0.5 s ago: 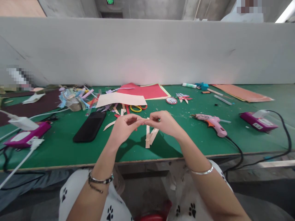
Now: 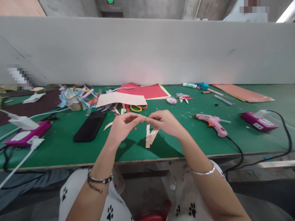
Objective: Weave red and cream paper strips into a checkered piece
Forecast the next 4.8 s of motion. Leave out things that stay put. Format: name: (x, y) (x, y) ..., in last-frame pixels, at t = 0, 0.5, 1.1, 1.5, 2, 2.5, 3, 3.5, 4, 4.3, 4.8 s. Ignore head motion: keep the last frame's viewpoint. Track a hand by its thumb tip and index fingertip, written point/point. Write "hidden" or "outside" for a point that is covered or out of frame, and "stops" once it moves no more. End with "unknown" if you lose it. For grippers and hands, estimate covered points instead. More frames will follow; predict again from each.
long cream paper strip: (144, 118) (144, 118) (143, 116) (143, 115) (143, 115) (143, 115) (143, 115) (143, 115) (143, 116) (140, 116) (139, 110)
left hand: (142, 118)/(143, 120) (144, 118)/(143, 119) (142, 115)/(140, 114) (141, 115)/(139, 114) (138, 114)/(140, 115) (138, 114)/(139, 115) (137, 114)/(140, 116) (136, 114)/(140, 117) (138, 115)/(141, 119) (133, 113)/(136, 117) (123, 108)/(127, 111)
right hand: (146, 120)/(149, 128) (146, 121)/(152, 128) (147, 120)/(149, 127) (147, 119)/(148, 127) (147, 119)/(148, 126) (147, 118)/(148, 126) (147, 119)/(149, 127) (147, 119)/(150, 127) (146, 120)/(149, 128) (148, 122)/(150, 128) (155, 114)/(155, 118)

